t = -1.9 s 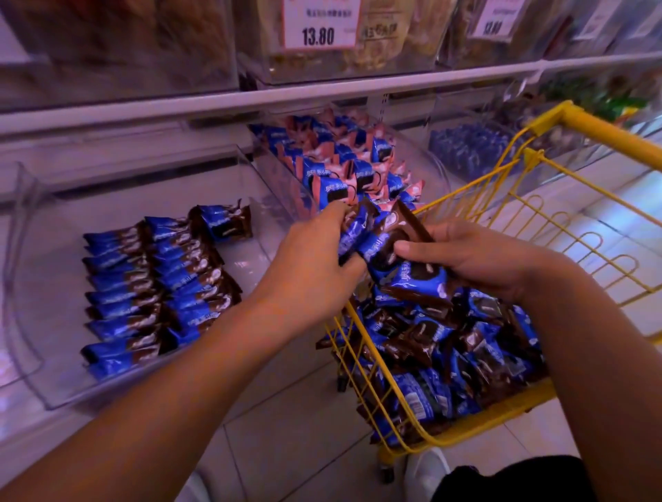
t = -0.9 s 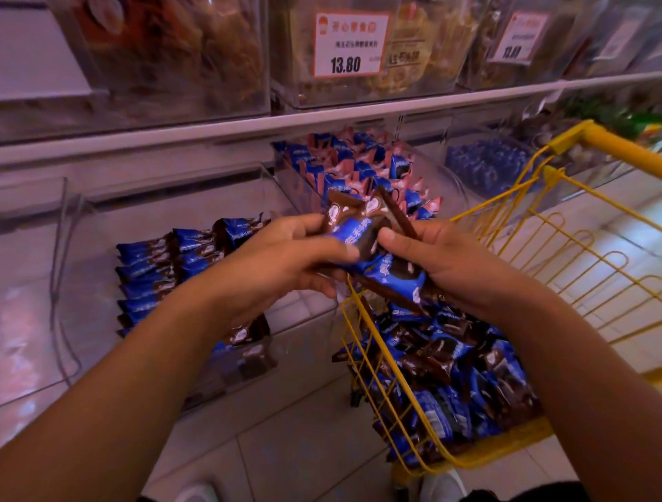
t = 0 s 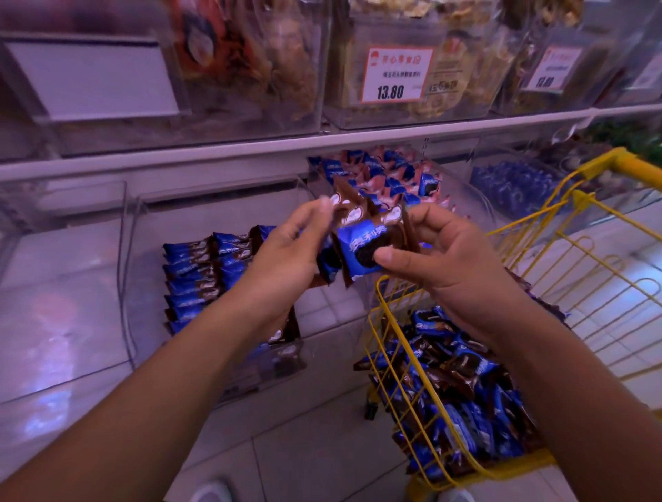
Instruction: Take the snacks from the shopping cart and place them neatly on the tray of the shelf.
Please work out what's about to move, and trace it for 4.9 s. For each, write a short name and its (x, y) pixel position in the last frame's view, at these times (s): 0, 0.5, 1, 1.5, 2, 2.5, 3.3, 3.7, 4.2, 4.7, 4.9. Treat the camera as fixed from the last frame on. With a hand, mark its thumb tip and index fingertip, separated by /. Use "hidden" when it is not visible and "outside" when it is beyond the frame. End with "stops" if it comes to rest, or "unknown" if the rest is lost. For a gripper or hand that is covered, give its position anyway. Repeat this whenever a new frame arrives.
bunch of blue and brown snack packets: (362, 236) (319, 251) (281, 246) (278, 253) (279, 260) (281, 259) (282, 262) (286, 260) (290, 263) (283, 258) (282, 259)
left hand: (326, 197)/(350, 205) (310, 292)/(307, 228) (270, 257)/(243, 209) (267, 294)/(245, 257) (269, 291)/(246, 258) (268, 291)/(245, 258) (268, 294)/(246, 257) (268, 295)/(245, 256) (273, 289)/(247, 257) (269, 295)/(246, 255) (269, 296)/(246, 256)
right hand: (381, 260)/(384, 233) (318, 293)/(316, 195) (286, 276)/(274, 237) (284, 271)/(265, 238) (290, 278)/(259, 218) (288, 263)/(283, 228) (288, 277)/(243, 240) (293, 268)/(257, 234) (301, 274)/(266, 231) (288, 284)/(290, 243) (283, 288)/(289, 245)

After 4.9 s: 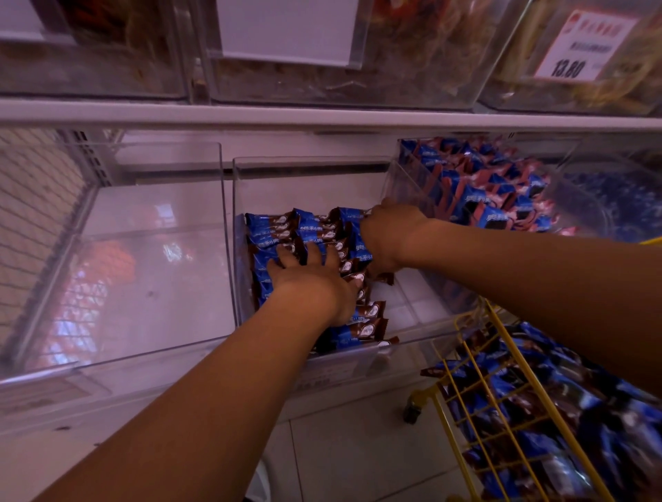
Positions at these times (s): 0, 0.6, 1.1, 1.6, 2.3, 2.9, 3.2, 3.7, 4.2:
bunch of blue and brown snack packets: hidden hidden hidden hidden (619, 303) (570, 270) (548, 285) (506, 256) (506, 253)
left hand: (352, 284)/(328, 239) (353, 284)/(330, 238) (635, 368)/(604, 340) (497, 377)/(494, 352) (593, 243)/(553, 289) (520, 260)/(545, 274) (585, 296)/(533, 265) (477, 226)/(463, 214) (469, 234)/(459, 213)
right hand: (363, 278)/(371, 233) (373, 273)/(353, 217) (612, 466)/(576, 376) (556, 413)/(564, 389) outside/(623, 292) (616, 296)/(593, 261) (566, 308)/(563, 258) (566, 299)/(556, 249) (575, 283)/(576, 234)

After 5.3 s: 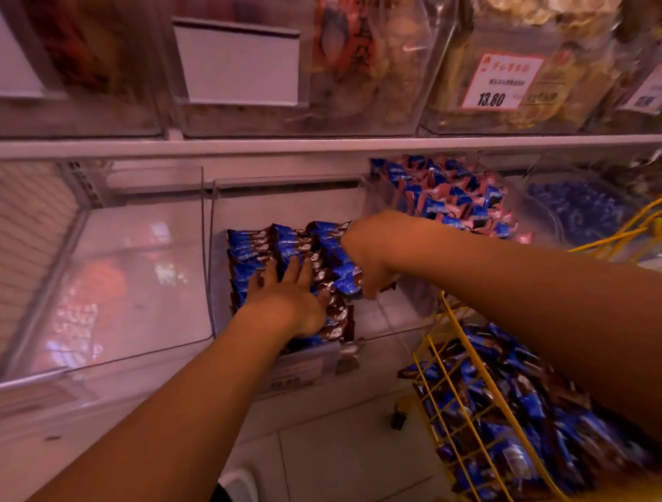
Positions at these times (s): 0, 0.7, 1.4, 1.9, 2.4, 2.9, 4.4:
bunch of blue and brown snack packets: hidden hidden hidden (517, 431) (529, 414) (561, 392) (468, 263)
left hand: (328, 287)/(308, 256) (327, 294)/(306, 256) (528, 440)/(495, 389) (472, 429)/(465, 401) (479, 433)/(464, 398) (481, 414)/(481, 397) (467, 258)/(478, 298)
right hand: (366, 296)/(366, 266) (361, 311)/(339, 246) (540, 477)/(513, 418) (548, 475)/(529, 435) (554, 447)/(542, 400) (590, 416)/(564, 376) (490, 228)/(456, 248)

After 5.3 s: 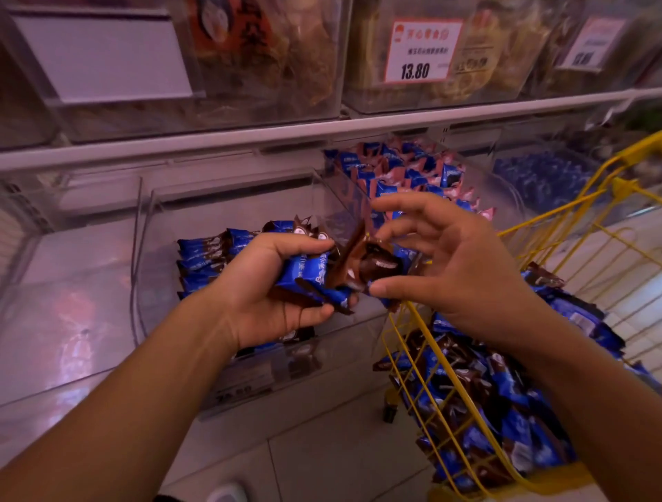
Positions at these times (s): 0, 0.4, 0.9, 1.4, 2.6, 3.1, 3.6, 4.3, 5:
bunch of blue and brown snack packets: (346, 271) (341, 256) (329, 273) (302, 273) (330, 318) (334, 316) (334, 316) (327, 311) (328, 316)
left hand: (338, 254)/(358, 260) (350, 235)/(369, 241) (339, 290)/(354, 266) (314, 258)/(331, 249) (312, 310)/(288, 267) (322, 302)/(310, 267) (316, 327)/(320, 304) (306, 300)/(310, 258) (320, 313)/(304, 258)
right hand: (374, 294)/(374, 212) (377, 246)/(378, 235) (353, 314)/(328, 187) (319, 299)/(279, 254) (356, 325)/(342, 308) (327, 272)/(328, 279) (322, 292)/(327, 290) (328, 304)/(321, 292) (315, 292)/(301, 295)

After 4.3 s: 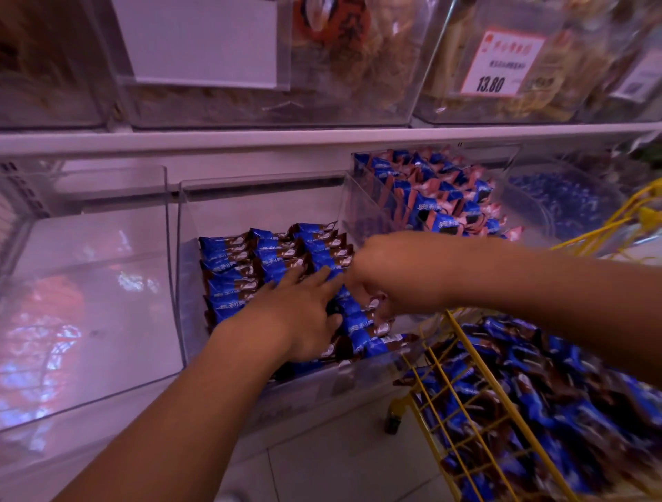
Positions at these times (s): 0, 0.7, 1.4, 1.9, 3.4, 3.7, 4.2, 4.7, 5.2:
bunch of blue and brown snack packets: hidden hidden hidden hidden (591, 366) (605, 340) (575, 344) (563, 314) (442, 330)
left hand: (344, 313)/(345, 268) (356, 327)/(335, 266) (534, 402)/(519, 349) (490, 424)/(474, 390) (527, 301)/(505, 322) (521, 285)/(546, 300) (508, 276)/(526, 273) (482, 255)/(481, 254) (375, 223)/(392, 221)
right hand: (371, 320)/(362, 306) (360, 307)/(340, 308) (565, 413)/(554, 362) (540, 408)/(528, 374) (590, 415)/(557, 361) (592, 376)/(550, 324) (562, 379)/(528, 333) (575, 316)/(552, 260) (416, 342)/(405, 235)

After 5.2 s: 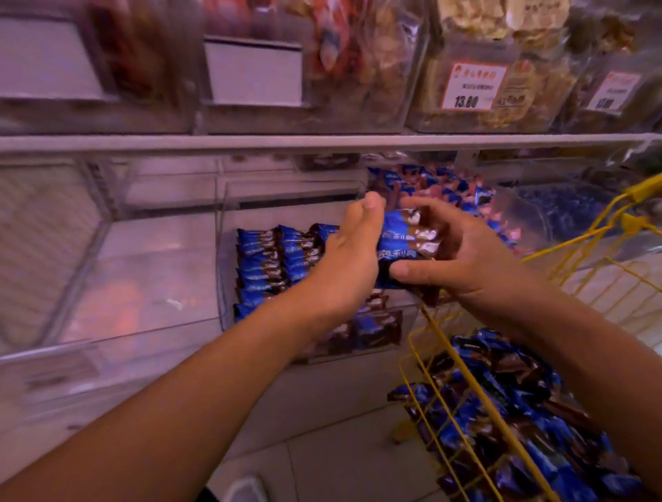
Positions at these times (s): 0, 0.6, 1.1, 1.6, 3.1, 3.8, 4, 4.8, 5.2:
bunch of blue and brown snack packets: (405, 244) (255, 216) (245, 217) (261, 228) stops
bunch of blue and brown snack packets: hidden hidden hidden hidden (531, 388) (540, 359) (548, 317) (504, 325) (506, 287)
left hand: (370, 193)/(389, 201) (240, 256)/(227, 268) (241, 259)/(228, 268) (527, 357)/(505, 336) (507, 352)/(511, 350) (530, 298)/(521, 316) (566, 262)/(586, 307) (544, 310)/(548, 341) (519, 285)/(539, 288)
right hand: (399, 274)/(397, 208) (248, 240)/(253, 206) (241, 236)/(246, 183) (559, 430)/(537, 385) (587, 426)/(544, 393) (582, 368)/(568, 365) (584, 300)/(555, 293) (541, 335)/(508, 282) (549, 265)/(518, 254)

